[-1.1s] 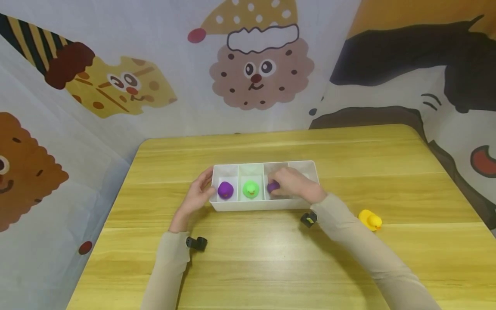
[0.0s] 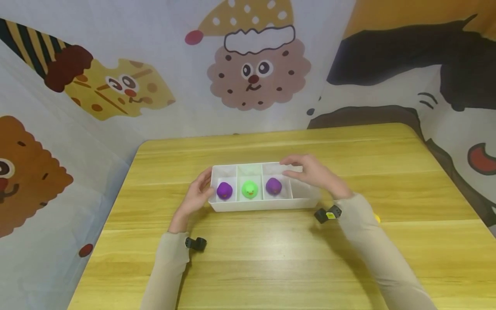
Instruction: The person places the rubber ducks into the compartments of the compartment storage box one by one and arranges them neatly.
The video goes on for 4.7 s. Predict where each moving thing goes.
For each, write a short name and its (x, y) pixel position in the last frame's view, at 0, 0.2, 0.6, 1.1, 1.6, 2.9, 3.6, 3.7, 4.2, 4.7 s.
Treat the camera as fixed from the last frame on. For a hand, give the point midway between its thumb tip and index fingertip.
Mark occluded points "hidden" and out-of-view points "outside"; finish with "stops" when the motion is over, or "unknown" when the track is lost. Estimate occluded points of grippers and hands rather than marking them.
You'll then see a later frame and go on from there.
yellow rubber duck: (374, 219) (374, 219) (374, 219) (374, 219) (374, 219) (367, 218) (367, 218) (367, 216) (365, 207) (359, 196)
right hand: (283, 170) (290, 168) (301, 165) (319, 164) (337, 174) (365, 211) (365, 214) (365, 213) (365, 204) (360, 193)

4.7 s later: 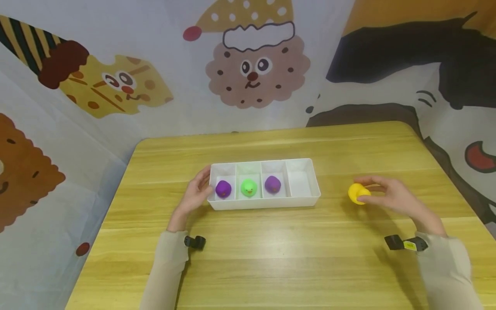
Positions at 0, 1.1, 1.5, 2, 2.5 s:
yellow rubber duck: (359, 194) (328, 176) (312, 175) (301, 175) (299, 177)
right hand: (359, 191) (330, 175) (312, 175) (299, 178) (295, 183)

